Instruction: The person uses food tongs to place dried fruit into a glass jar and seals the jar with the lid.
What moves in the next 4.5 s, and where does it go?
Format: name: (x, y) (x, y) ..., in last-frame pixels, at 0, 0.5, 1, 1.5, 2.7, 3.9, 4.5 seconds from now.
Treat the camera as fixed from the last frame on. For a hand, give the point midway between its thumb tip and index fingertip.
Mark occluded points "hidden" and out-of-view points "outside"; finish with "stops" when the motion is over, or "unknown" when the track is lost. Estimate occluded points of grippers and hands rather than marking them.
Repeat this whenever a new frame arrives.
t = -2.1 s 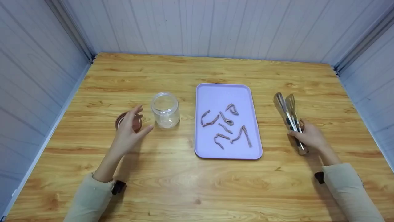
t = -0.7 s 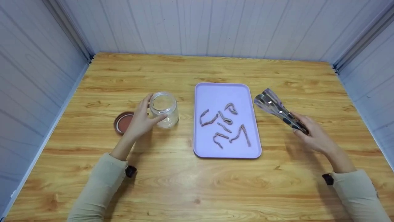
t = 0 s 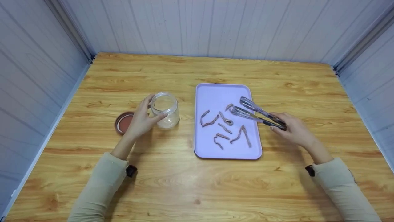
metal food tongs: (259, 114) (254, 115) (253, 117) (255, 118) (253, 98) (205, 95) (188, 99)
dried fruit strip: (230, 107) (230, 107) (230, 107) (231, 112) (224, 91) (176, 93) (161, 99)
right hand: (269, 120) (263, 120) (262, 122) (264, 123) (262, 102) (216, 96) (200, 100)

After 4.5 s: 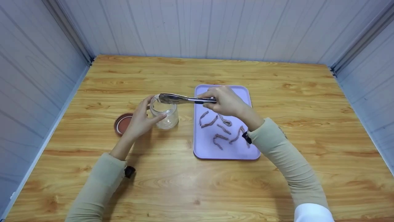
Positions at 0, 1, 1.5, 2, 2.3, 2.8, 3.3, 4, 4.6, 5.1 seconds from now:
metal food tongs: (187, 100) (207, 94) (230, 98) (244, 116) (248, 121) (249, 124) (249, 125) (252, 125) (258, 116) (257, 106)
dried fruit strip: (225, 120) (225, 120) (225, 120) (225, 120) (225, 120) (225, 120) (225, 120) (225, 119) (229, 109) (227, 99)
right hand: (199, 101) (218, 98) (240, 103) (252, 119) (256, 125) (256, 129) (256, 130) (259, 129) (265, 122) (266, 111)

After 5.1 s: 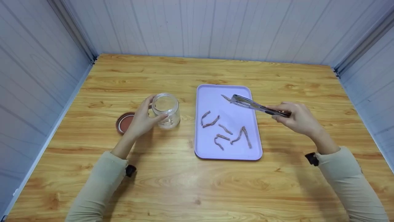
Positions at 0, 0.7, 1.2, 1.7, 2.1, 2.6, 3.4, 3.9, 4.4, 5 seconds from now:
metal food tongs: (259, 107) (241, 97) (224, 97) (207, 99) (197, 99) (205, 96) (234, 99) (242, 112) (243, 118) (240, 120)
dried fruit strip: (228, 99) (209, 92) (192, 94) (176, 98) (168, 100) hidden hidden hidden hidden hidden
right hand: (268, 112) (251, 102) (233, 101) (216, 101) (207, 102) (215, 99) (242, 103) (249, 115) (249, 121) (246, 124)

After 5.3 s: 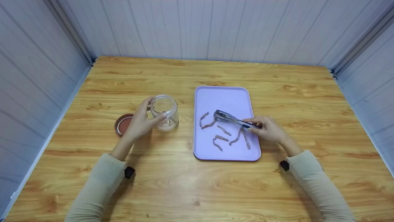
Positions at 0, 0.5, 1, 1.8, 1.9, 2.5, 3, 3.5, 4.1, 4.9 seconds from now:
metal food tongs: (238, 121) (239, 121) (242, 118) (250, 105) (250, 103) (248, 92) (243, 88) (221, 86) (197, 97) (196, 98)
dried fruit strip: (211, 125) (210, 124) (211, 120) (217, 105) (216, 104) (212, 94) (205, 90) (184, 91) (165, 105) (169, 108)
right hand: (244, 124) (246, 124) (248, 122) (258, 110) (257, 108) (255, 98) (251, 93) (230, 90) (206, 99) (205, 100)

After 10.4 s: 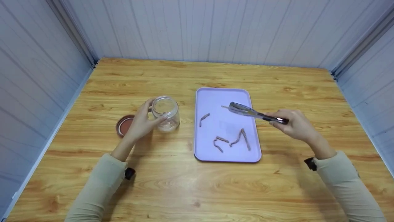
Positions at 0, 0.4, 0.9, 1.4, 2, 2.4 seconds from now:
metal food tongs: (258, 115) (255, 103) (234, 102) (211, 100) (191, 101) (188, 100)
short dried fruit strip: (228, 107) (224, 98) (204, 99) (182, 99) (163, 102) hidden
right hand: (265, 119) (263, 107) (243, 105) (220, 102) (200, 102) (198, 100)

